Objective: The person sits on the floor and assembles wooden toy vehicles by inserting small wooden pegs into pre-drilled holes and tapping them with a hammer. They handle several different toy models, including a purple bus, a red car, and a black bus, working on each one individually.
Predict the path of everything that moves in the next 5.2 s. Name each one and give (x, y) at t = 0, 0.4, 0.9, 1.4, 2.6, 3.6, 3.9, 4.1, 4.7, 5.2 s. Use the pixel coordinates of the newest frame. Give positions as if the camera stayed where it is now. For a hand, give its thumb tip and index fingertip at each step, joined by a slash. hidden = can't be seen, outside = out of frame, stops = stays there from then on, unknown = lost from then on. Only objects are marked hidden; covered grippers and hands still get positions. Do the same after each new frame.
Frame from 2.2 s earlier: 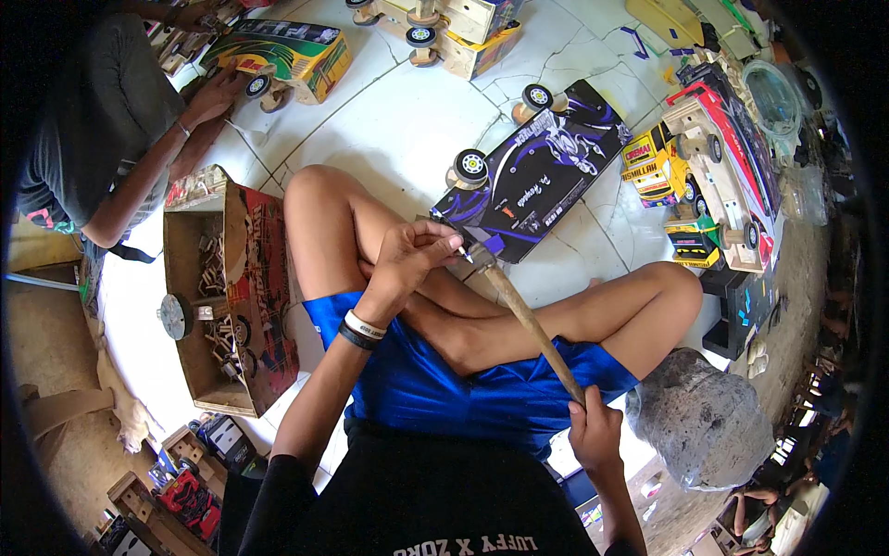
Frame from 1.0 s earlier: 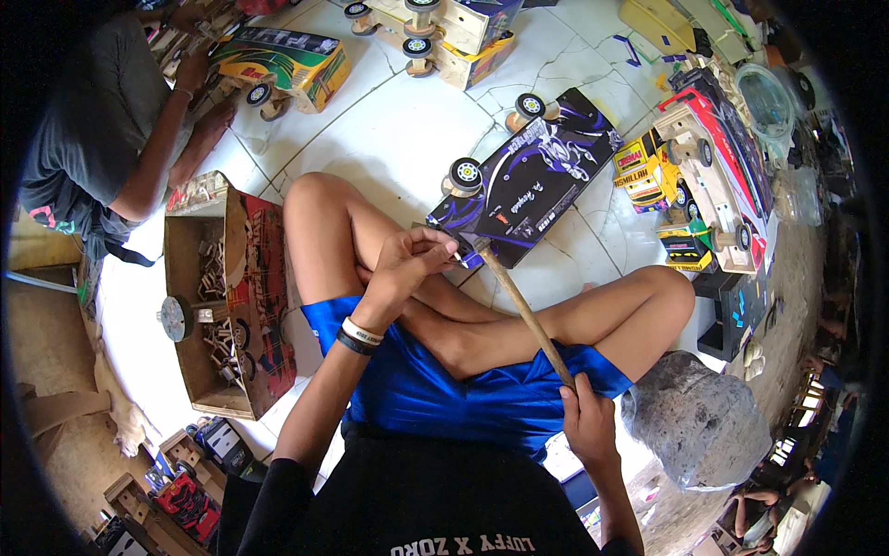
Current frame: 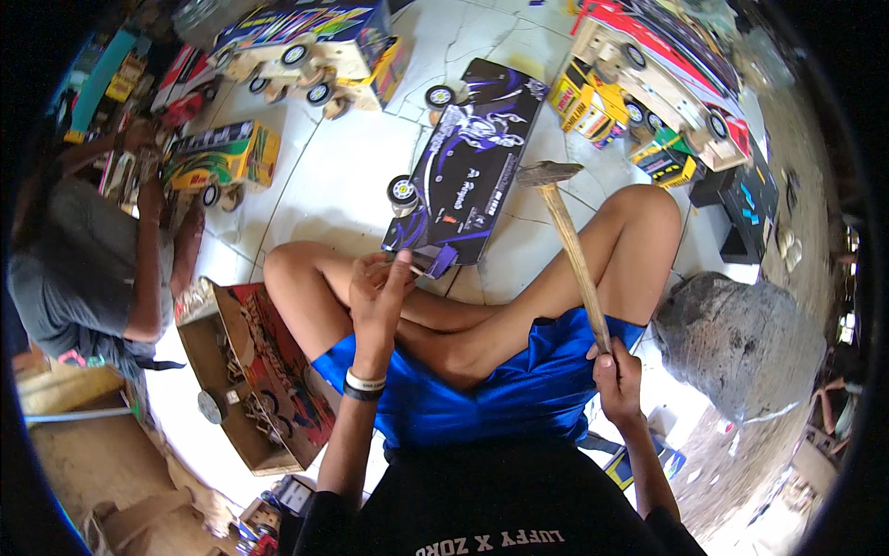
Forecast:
wooden-handled hammer: (575, 257) (649, 303) (606, 356) (600, 332) stops
purple and black toy bus: (468, 164) (468, 164) (473, 154) (436, 137) (446, 170) (455, 141) stops
left hand: (404, 258)/(391, 255) (469, 207)/(414, 149) (494, 195)/(449, 115) (431, 137)/(395, 112) (380, 164)/(420, 164) (335, 189)/(353, 183) (343, 212)/(355, 201) (361, 205)/(372, 196) (395, 223)/(379, 219) (388, 211)/(378, 208)
right hand: (601, 353)/(592, 359) (627, 386)/(625, 389) (610, 419)/(638, 398) (526, 340)/(513, 326) (514, 279)/(524, 251) (460, 146)/(461, 155) (452, 160)/(452, 162) (455, 163)/(455, 166) (463, 150)/(464, 158) (464, 148)/(465, 156)

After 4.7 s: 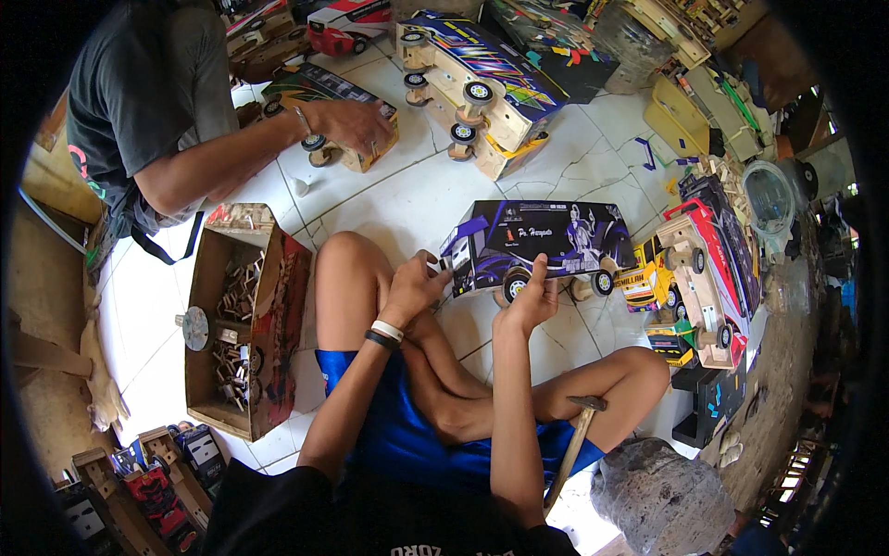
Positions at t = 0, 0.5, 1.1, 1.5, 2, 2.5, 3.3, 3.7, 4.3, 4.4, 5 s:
purple and black toy bus: (539, 247) (538, 246) (538, 247) (538, 254) (538, 251) (533, 284) stops
left hand: (448, 276)/(433, 263) (450, 263)/(441, 254) (428, 262)/(422, 243) (430, 359)/(435, 344) (217, 375)/(215, 367) (226, 378)/(221, 366) (205, 377)/(205, 366) (222, 376)/(218, 368) (208, 380)/(203, 371) (203, 378)/(204, 372) (215, 375)/(212, 366)
right hand: (542, 257)/(537, 263) (544, 257)/(540, 263) (539, 264)/(528, 272) (533, 273)/(523, 274) (552, 263)/(550, 267) (537, 298)/(535, 299) (518, 330)/(516, 322) stops

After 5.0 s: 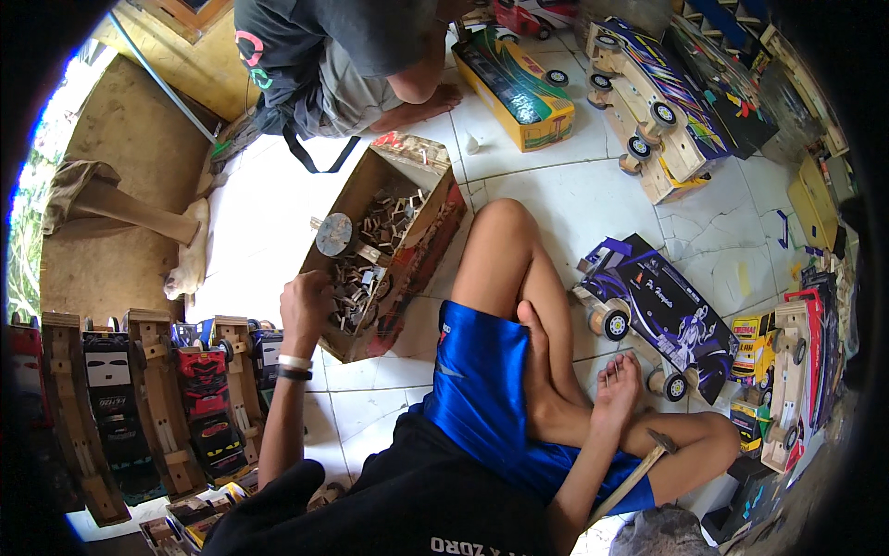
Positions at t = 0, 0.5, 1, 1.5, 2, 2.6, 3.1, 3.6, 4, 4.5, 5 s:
small wooden piece: hidden hidden (326, 280) (424, 306) (594, 317) (590, 270) hidden hidden hidden hidden hidden
left hand: (325, 288)/(325, 279) (334, 277)/(334, 260) (324, 287)/(323, 275) (404, 319)/(417, 306) (589, 315)/(602, 318) (584, 281)/(583, 267) (323, 304)/(315, 284) (368, 272)/(367, 276) (414, 184)/(401, 168) (403, 200)/(396, 192) (434, 232)/(447, 233)
right hand: (627, 357)/(627, 349) (626, 357)/(625, 350) (625, 356)/(624, 349) (618, 355)/(620, 352) (610, 309)/(609, 298) (605, 267)/(606, 258) (655, 316)/(649, 305) (678, 347)/(673, 337) (664, 362)/(657, 353) (658, 364)/(650, 356) (622, 342)/(618, 332)

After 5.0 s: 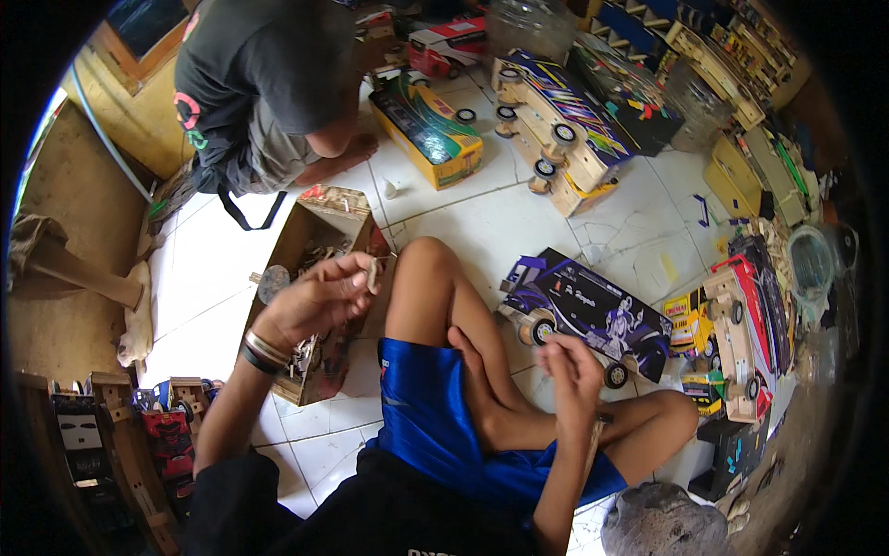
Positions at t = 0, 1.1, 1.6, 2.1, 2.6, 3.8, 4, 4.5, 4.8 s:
wooden-handled hammer: (592, 450) (592, 450) (592, 450) (592, 450) (581, 466) (544, 318) (536, 317) (538, 311) (549, 316)
small wooden piece: (374, 275) (515, 303) (516, 275) stops
left hand: (361, 274)/(373, 274) (502, 309)/(510, 305) (510, 272)/(516, 273) stops
right hand: (551, 345)/(545, 337) (530, 305)/(531, 296) (579, 398)/(581, 389) (606, 464)/(607, 456) (559, 518)/(570, 522) (536, 398)/(559, 363) (532, 394)/(551, 358) (532, 396)/(551, 359) (540, 393)/(560, 358)

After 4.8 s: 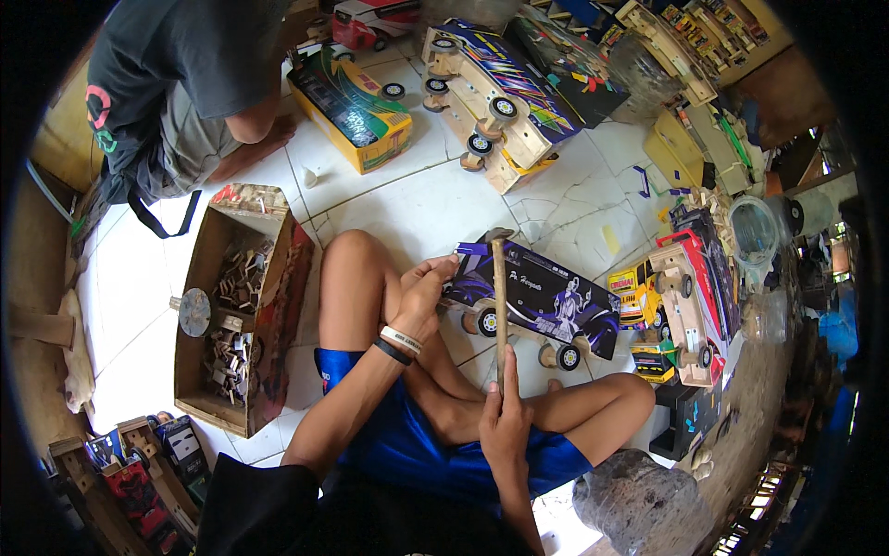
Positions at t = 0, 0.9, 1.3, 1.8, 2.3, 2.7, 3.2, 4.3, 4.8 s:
wooden-handled hammer: (501, 316) (496, 319) (528, 402) (504, 439) (509, 422) stops
purple and black toy bus: (536, 296) (536, 296) (536, 296) (536, 296) (536, 296) (536, 296) (523, 278) (523, 56) (529, 56)
left hand: (452, 261)/(456, 260) (453, 261)/(458, 260) (430, 305)/(442, 298) (484, 374)/(487, 370) (429, 346)/(437, 338) (404, 287)/(401, 274) (422, 282)/(409, 281) (429, 281)/(415, 279) (413, 281)/(404, 277)
right hand: (494, 386)/(511, 348) (495, 384)/(511, 342) (509, 463)/(532, 422) (490, 480)/(509, 437) (522, 413)/(544, 372) (541, 349)/(546, 262) (551, 323)/(558, 257) (538, 62)/(571, 22) (685, 239)/(707, 211)

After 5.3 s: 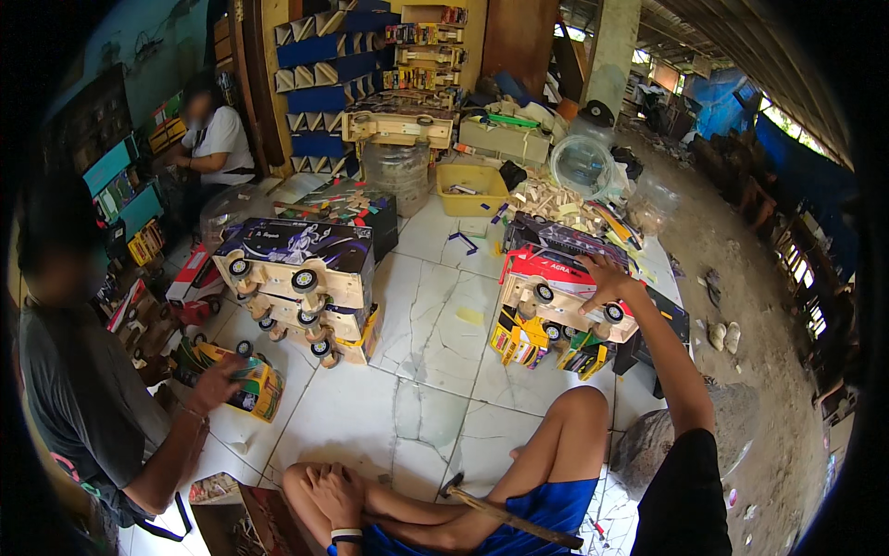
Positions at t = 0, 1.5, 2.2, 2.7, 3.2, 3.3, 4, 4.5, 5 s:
left hand: (346, 470)/(339, 472) (346, 479)/(340, 478) (349, 481)/(341, 477) (350, 478)/(344, 480) (349, 478)/(342, 474) (349, 478)/(342, 474) (355, 475)/(350, 475) (361, 468)/(357, 472) (363, 466)/(357, 469)
right hand: (584, 317)/(580, 258) (574, 311)/(580, 257) (574, 305)/(584, 252) (575, 309)/(586, 257) (575, 311)/(588, 257) (576, 312)/(588, 256) (579, 313)/(587, 254) (572, 298)/(581, 246) (575, 301)/(582, 247)

